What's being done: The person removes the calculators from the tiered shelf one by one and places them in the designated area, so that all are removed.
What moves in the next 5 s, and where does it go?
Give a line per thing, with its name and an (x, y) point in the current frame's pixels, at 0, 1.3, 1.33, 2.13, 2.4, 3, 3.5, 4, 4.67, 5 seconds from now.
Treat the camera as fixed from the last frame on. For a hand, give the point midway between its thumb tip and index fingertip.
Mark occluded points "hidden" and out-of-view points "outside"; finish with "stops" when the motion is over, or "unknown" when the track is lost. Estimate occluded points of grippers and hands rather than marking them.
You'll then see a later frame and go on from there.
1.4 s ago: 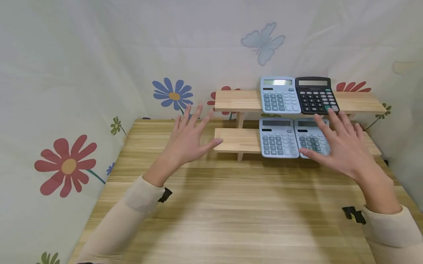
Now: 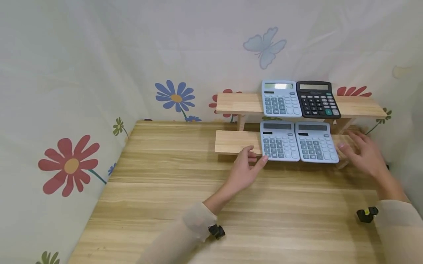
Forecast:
light blue calculator: (280, 141) (279, 144) (279, 144) (276, 149) (276, 149) (275, 153) (274, 153) (267, 153) (213, 137) (188, 134)
left hand: (255, 150) (263, 156) (263, 156) (264, 155) (263, 155) (263, 157) (262, 157) (254, 155) (202, 142) (178, 139)

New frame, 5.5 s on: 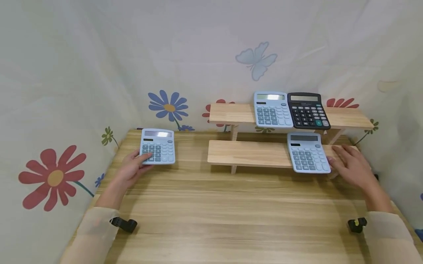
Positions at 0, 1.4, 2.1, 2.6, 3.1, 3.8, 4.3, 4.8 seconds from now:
light blue calculator: (157, 146) (145, 145) (144, 146) stops
left hand: (149, 150) (130, 150) (128, 149) (170, 130) (226, 134) (255, 135) (257, 131) (258, 129)

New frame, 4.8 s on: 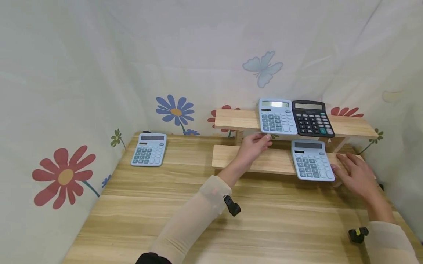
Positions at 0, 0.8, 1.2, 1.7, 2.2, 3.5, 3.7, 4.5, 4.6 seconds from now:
light blue calculator: (277, 116) (277, 117) (276, 122) (275, 124) (277, 124) (269, 124) (261, 122) (207, 122) (198, 124)
left hand: (263, 135) (262, 133) (261, 137) (261, 139) (265, 131) (256, 130) (248, 128) (197, 126) (189, 127)

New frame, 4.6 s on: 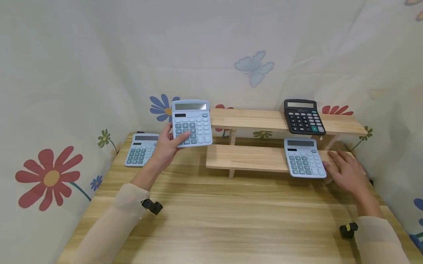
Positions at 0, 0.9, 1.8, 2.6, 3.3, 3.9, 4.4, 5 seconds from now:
light blue calculator: (192, 123) (176, 148) stops
left hand: (183, 127) (168, 149) (165, 150) (162, 151) (166, 151) (187, 143) (234, 155) (267, 160)

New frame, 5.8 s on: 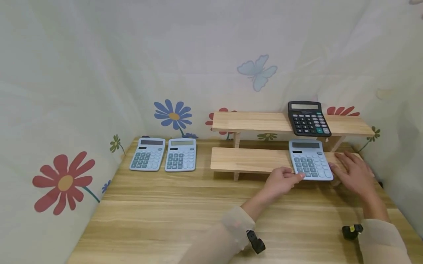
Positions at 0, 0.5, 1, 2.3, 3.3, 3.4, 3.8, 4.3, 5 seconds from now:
light blue calculator: (310, 160) (310, 160) (309, 161) (305, 166) (298, 162) (296, 163) (254, 159) (192, 155) (142, 166)
left hand: (291, 172) (293, 171) (295, 170) (292, 170) (286, 165) (281, 165) (241, 160) (181, 158) (132, 167)

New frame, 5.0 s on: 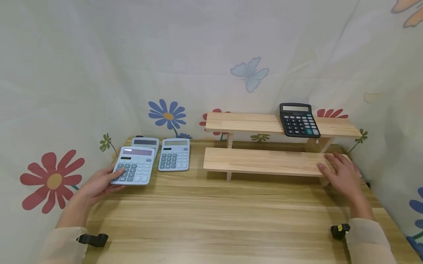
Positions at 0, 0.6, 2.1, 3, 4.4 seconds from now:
light blue calculator: (134, 165) (132, 176) stops
left hand: (124, 166) (122, 177) (118, 173) (215, 150) (280, 131)

